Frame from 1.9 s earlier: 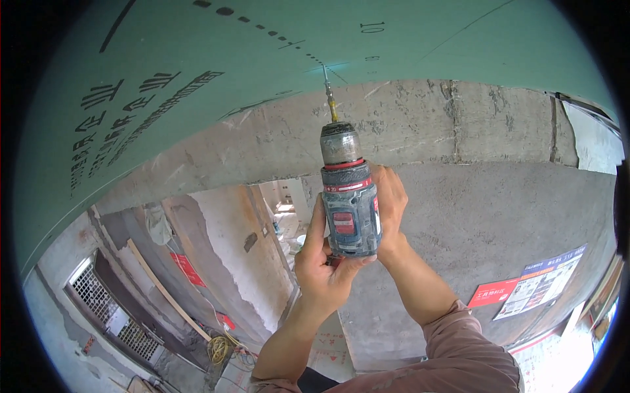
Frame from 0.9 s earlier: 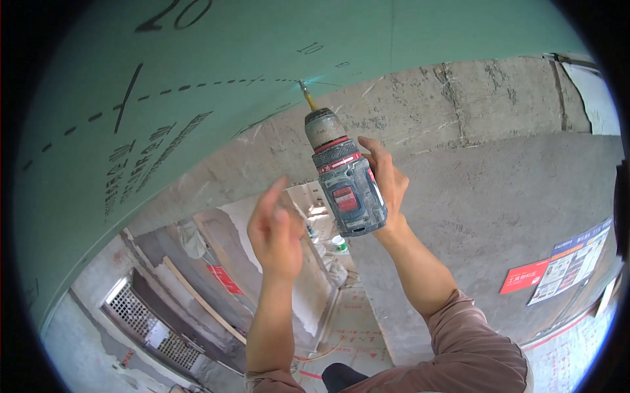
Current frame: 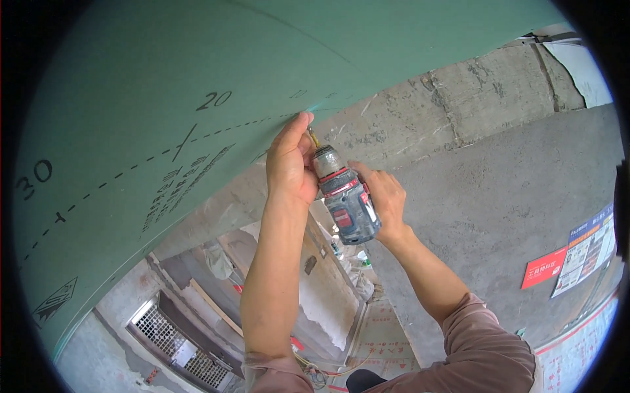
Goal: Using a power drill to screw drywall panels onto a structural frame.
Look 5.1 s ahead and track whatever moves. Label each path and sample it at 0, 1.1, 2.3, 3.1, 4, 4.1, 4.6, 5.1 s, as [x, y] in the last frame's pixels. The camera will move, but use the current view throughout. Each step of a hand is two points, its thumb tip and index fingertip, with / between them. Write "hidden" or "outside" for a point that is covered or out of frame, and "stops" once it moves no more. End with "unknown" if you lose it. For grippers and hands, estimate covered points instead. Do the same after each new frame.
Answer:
cordless power drill: [344, 195] [429, 255] [413, 262] [396, 273] [423, 309] [424, 308] [402, 317] [384, 321]
drywall screw: hidden hidden hidden hidden [400, 247] [397, 247] [366, 250] [354, 281]
left hand: [303, 116]/[308, 120] [381, 200]/[388, 202] [214, 187]/[199, 197] [195, 205]/[191, 204] [283, 272]/[284, 270] [303, 286]/[305, 284] [332, 295]/[336, 306] [365, 336]/[368, 344]
right hand: [352, 195]/[355, 167] [407, 269]/[407, 254] [400, 269]/[391, 268] [378, 283]/[374, 275] [402, 313]/[406, 300] [401, 312]/[408, 299] [380, 320]/[380, 309] [368, 331]/[370, 317]

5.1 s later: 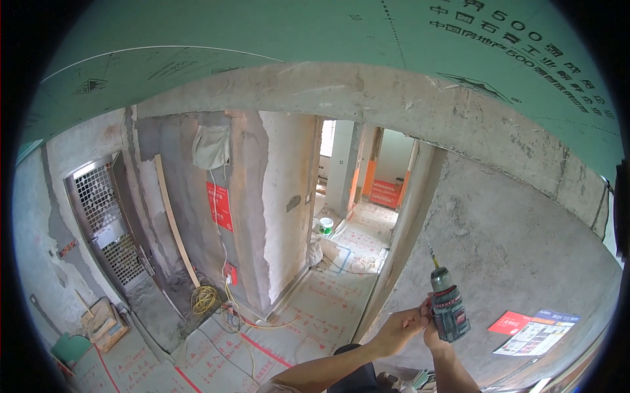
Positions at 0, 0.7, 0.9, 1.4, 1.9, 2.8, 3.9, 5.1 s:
cordless power drill: [448, 307] [401, 324] [390, 322] [379, 344] [373, 369] outside [370, 386] hidden
left hand: [425, 318]/[419, 329] [368, 294]/[381, 294] [367, 300]/[376, 304] [348, 315]/[355, 322] [343, 341]/[347, 348] [307, 392]/outside [325, 391]/outside outside
right hand: [423, 313]/[428, 297] [373, 320]/[373, 316] [355, 320]/[355, 314] [353, 348]/[351, 338] [372, 369]/[372, 357] outside/[351, 383] [376, 383]/[363, 375] [364, 378]/[354, 372]

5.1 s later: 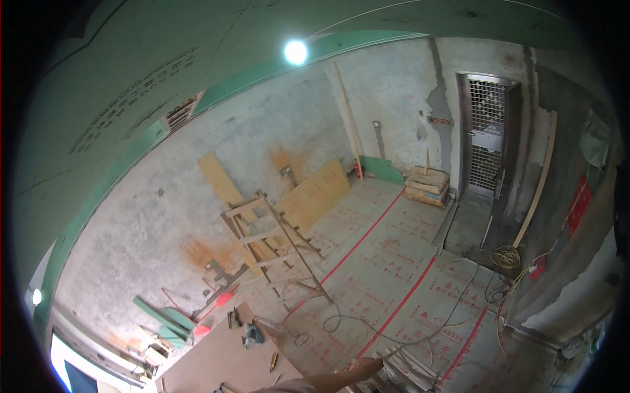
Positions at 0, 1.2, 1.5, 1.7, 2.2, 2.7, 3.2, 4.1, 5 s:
cordless power drill: hidden [436, 337] [458, 262] [435, 207] [505, 133] [514, 121] [516, 102] [499, 87] [493, 66]
drywall screw: hidden [438, 285] [442, 184] [453, 159] [480, 82] [491, 0] outside outside hidden
left hand: [381, 366]/[380, 364] [386, 366]/[384, 365] [347, 333]/[343, 338] [330, 345]/[329, 347] [311, 339]/[312, 342] [318, 300]/[321, 309] [509, 156]/[473, 76] [508, 144]/[463, 64] outside
right hand: outside [435, 339]/[446, 330] [447, 264]/[457, 251] [434, 203]/[436, 198] [486, 118]/[486, 118] [483, 104]/[490, 108] [483, 92]/[489, 90] [481, 89]/[479, 86] [478, 73]/[493, 49]

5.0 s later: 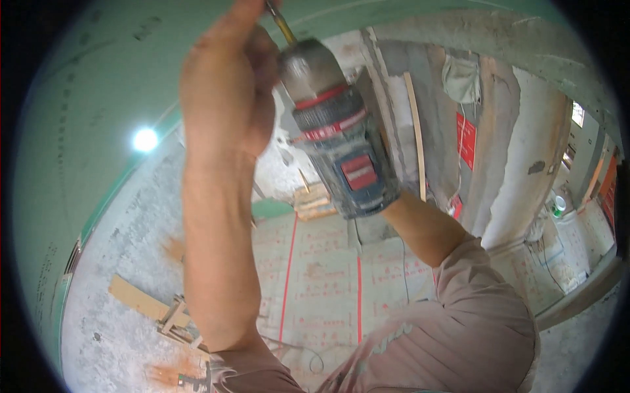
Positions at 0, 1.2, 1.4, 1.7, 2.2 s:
cordless power drill: [338, 133] [400, 287] [398, 287] [402, 291] [422, 268]
left hand: outside/[268, 7] [358, 309]/[367, 308] [367, 319]/[374, 316] [375, 348]/[381, 349] [388, 392]/outside
right hand: [321, 152]/[333, 107] [407, 286]/[395, 286] [404, 283]/[394, 285] [406, 287]/[399, 291] [433, 274]/[431, 266]

